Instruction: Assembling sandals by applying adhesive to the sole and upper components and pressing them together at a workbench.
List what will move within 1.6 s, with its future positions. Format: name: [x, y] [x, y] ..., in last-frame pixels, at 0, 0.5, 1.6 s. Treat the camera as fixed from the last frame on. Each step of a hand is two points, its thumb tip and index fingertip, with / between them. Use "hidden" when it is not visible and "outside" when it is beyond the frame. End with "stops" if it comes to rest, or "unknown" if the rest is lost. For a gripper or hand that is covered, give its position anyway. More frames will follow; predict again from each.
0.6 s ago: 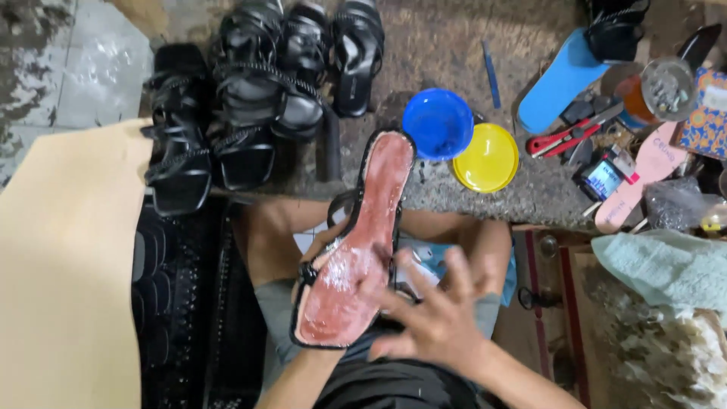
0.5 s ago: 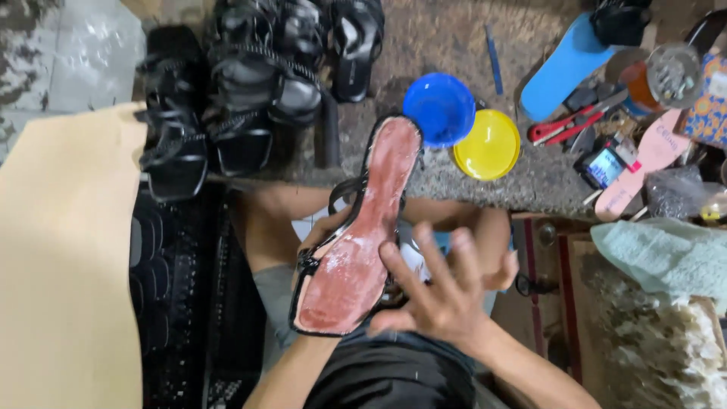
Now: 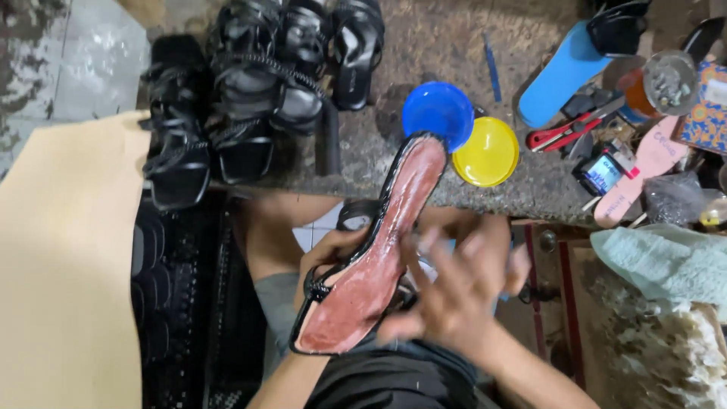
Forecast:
left hand: [363, 261]/[367, 231] [368, 236]/[379, 217] [379, 240]/[390, 232]
right hand: [385, 331]/[405, 233] [360, 358]/[366, 258] [358, 358]/[352, 301]

